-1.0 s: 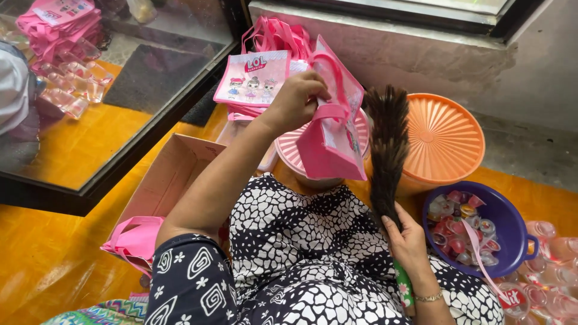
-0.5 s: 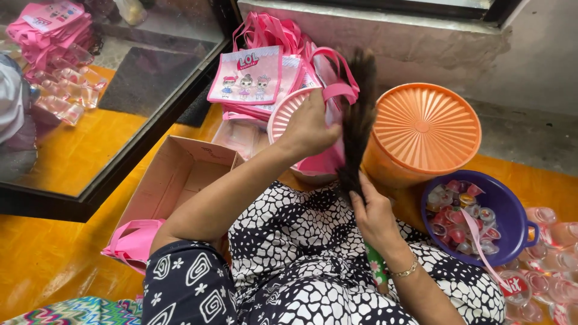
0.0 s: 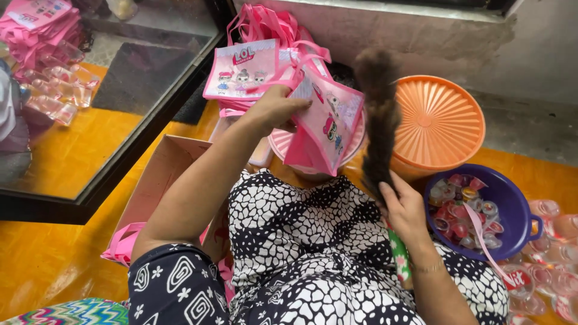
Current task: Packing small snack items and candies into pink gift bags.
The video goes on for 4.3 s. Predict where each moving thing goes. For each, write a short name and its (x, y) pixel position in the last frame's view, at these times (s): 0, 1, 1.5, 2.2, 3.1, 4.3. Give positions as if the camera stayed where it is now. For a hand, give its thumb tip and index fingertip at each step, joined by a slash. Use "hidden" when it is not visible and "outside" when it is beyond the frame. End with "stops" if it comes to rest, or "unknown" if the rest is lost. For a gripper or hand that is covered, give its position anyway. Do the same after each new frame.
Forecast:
pink LOL gift bag: (323, 122) (334, 55) (324, 116) (323, 125) (309, 119) (305, 126)
brown feather duster with green handle: (379, 162) (419, 204) (422, 199) (416, 202) (419, 195) (384, 201)
left hand: (308, 104)/(305, 103) (301, 17)/(314, 12) (281, 110)/(276, 82) (367, 102)/(364, 81) (384, 107)/(380, 106) (344, 110)/(354, 98)
right hand: (385, 184)/(382, 169) (429, 257)/(431, 235) (422, 248)/(424, 227) (419, 247)/(421, 224) (424, 245)/(427, 223) (397, 240)/(390, 213)

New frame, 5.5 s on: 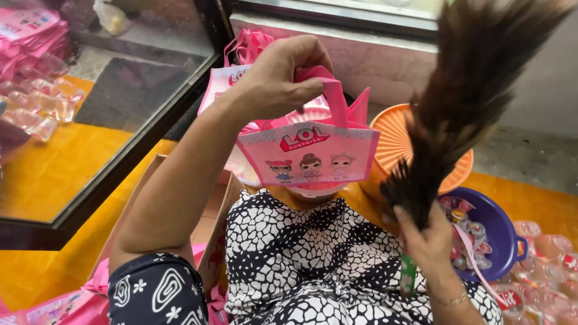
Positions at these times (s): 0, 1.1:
pink LOL gift bag: (310, 152) (324, 155)
brown feather duster with green handle: (443, 135) (391, 59)
left hand: (322, 86)/(326, 78) (303, 142)/(295, 136)
right hand: (398, 212)/(405, 194) (388, 108)/(386, 102)

